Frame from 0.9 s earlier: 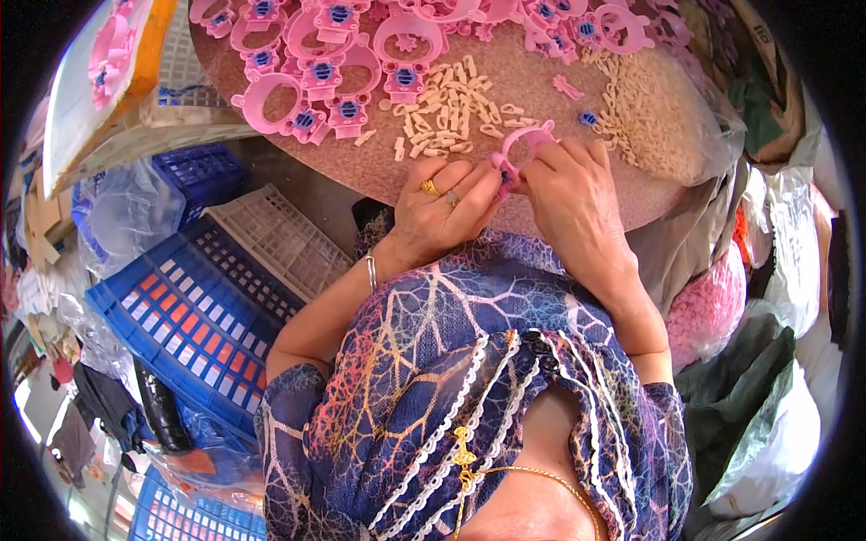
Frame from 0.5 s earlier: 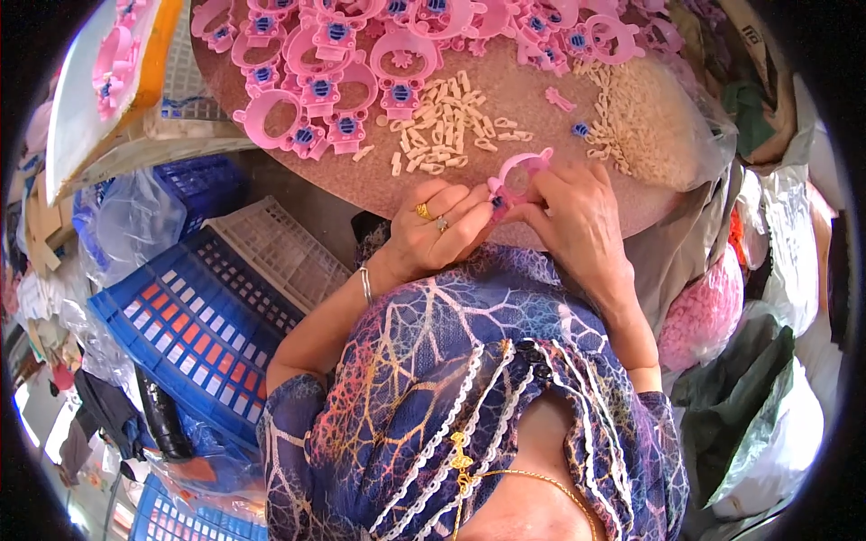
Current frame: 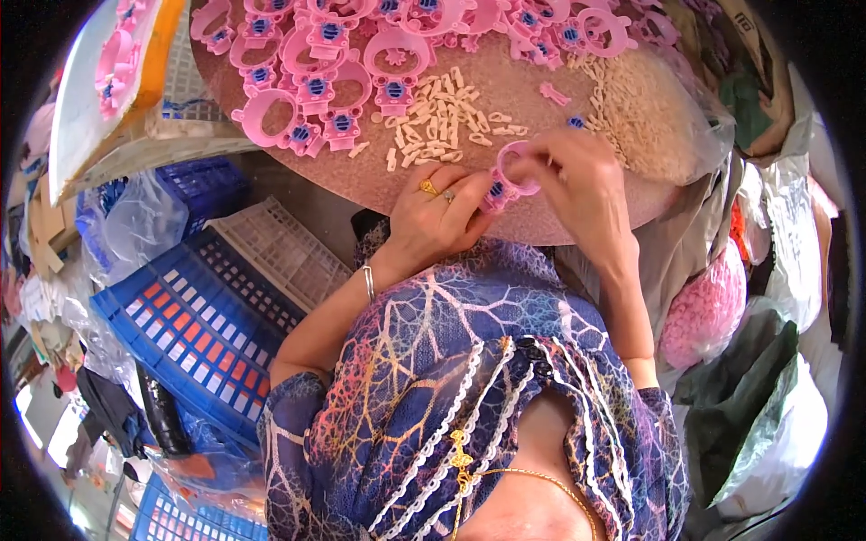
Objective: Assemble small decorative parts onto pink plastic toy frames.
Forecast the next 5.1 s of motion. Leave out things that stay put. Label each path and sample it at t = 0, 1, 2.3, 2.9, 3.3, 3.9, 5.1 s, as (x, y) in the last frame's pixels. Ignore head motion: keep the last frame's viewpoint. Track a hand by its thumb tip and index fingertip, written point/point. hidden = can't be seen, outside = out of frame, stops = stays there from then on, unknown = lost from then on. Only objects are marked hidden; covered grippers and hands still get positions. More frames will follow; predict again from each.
small cream plastic clip: (501, 118) hidden hidden hidden hidden (513, 181) hidden
left hand: (490, 209)/(489, 174) (487, 208)/(491, 174) (483, 209)/(485, 188) (485, 210)/(486, 179) (483, 213)/(489, 187) (491, 210)/(488, 181) (484, 209)/(488, 196)
right hand: (524, 169)/(526, 157) (526, 182)/(514, 174) (523, 208)/(502, 186) (528, 199)/(503, 165) (526, 195)/(508, 168) (526, 183)/(521, 169) (510, 189)/(508, 170)

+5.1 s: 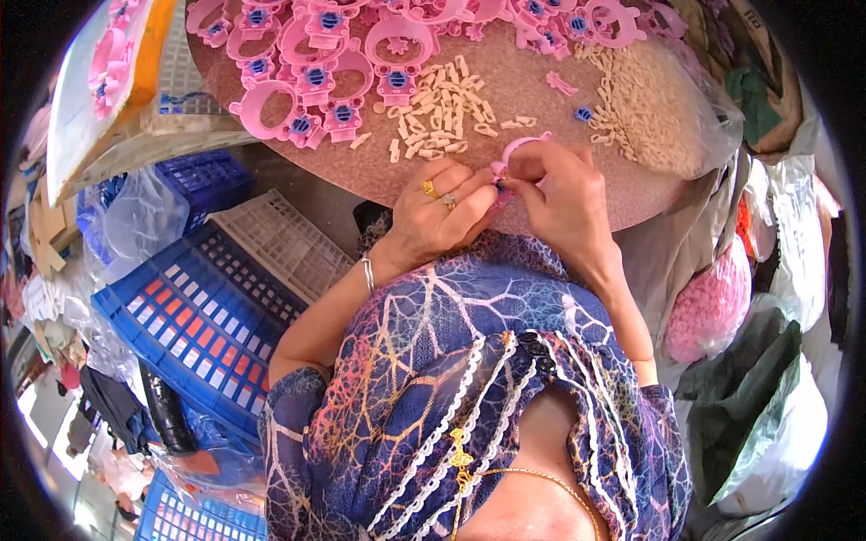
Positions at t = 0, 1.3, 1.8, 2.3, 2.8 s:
pink ring-shaped toy frame with blue button: (517, 166) (512, 164) (513, 159) (466, 195) (447, 193)
left hand: (490, 200)/(494, 187) (484, 205)/(492, 194) (479, 199)/(506, 173) (428, 207)/(445, 204) (415, 214)/(430, 214)
right hand: (517, 180)/(514, 160) (517, 184)/(503, 163) (560, 168)/(556, 152) (566, 178)/(569, 166) (515, 209)/(510, 195)

